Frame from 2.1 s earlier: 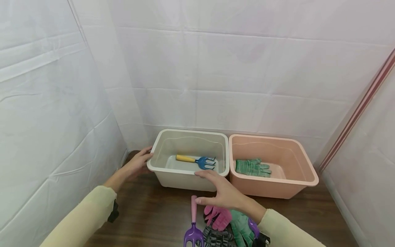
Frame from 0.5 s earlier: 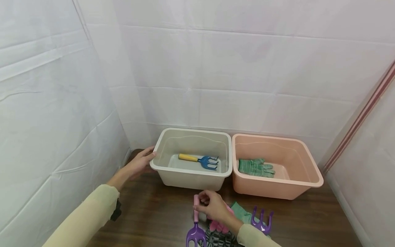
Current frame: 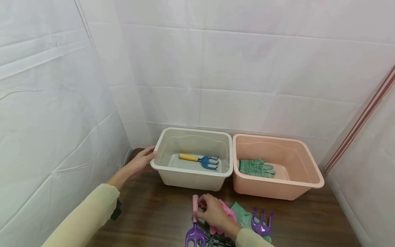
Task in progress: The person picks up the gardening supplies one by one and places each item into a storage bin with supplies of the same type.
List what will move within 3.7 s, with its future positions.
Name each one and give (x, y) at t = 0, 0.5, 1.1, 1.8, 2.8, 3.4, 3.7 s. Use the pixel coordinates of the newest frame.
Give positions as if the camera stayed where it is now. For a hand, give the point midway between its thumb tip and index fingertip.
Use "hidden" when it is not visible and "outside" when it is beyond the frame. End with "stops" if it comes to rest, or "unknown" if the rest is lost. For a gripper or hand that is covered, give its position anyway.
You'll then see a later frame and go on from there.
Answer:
purple garden fork with pink handle: (195, 223) (193, 223) (195, 221) (195, 220) (191, 215) (192, 207) (196, 203)
right hand: (192, 204) (188, 206) (189, 207) (190, 207) (186, 202) (187, 195) (190, 189)

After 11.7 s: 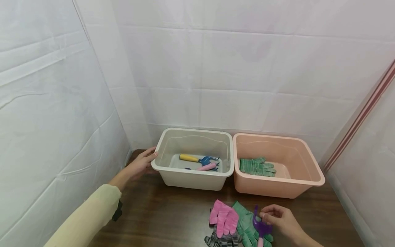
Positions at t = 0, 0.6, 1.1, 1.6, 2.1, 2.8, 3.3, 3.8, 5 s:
purple hand rake with pink handle: (262, 234) (262, 234) (261, 234) (262, 232) (260, 221) (261, 219) (255, 211) (243, 205) (220, 186)
right hand: (255, 209) (255, 222) (253, 232) (255, 233) (255, 219) (257, 218) (252, 209) (239, 202) (219, 183)

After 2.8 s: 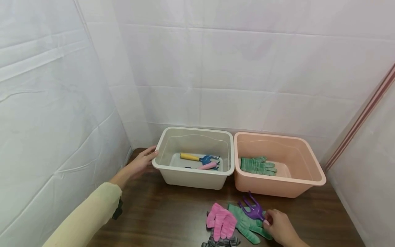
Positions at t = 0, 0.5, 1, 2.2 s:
purple hand rake with pink handle: (262, 218) (256, 211) (243, 204) (221, 185)
right hand: (258, 217) (252, 208) (240, 201) (219, 183)

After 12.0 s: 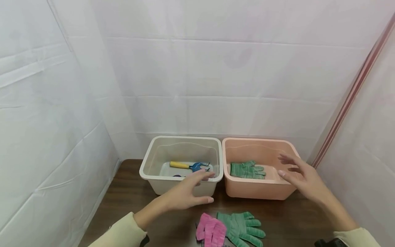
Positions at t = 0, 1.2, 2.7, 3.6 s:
left hand: (210, 183) (211, 217) (208, 218) (205, 214)
right hand: (271, 160) (299, 159) (294, 169) (294, 168)

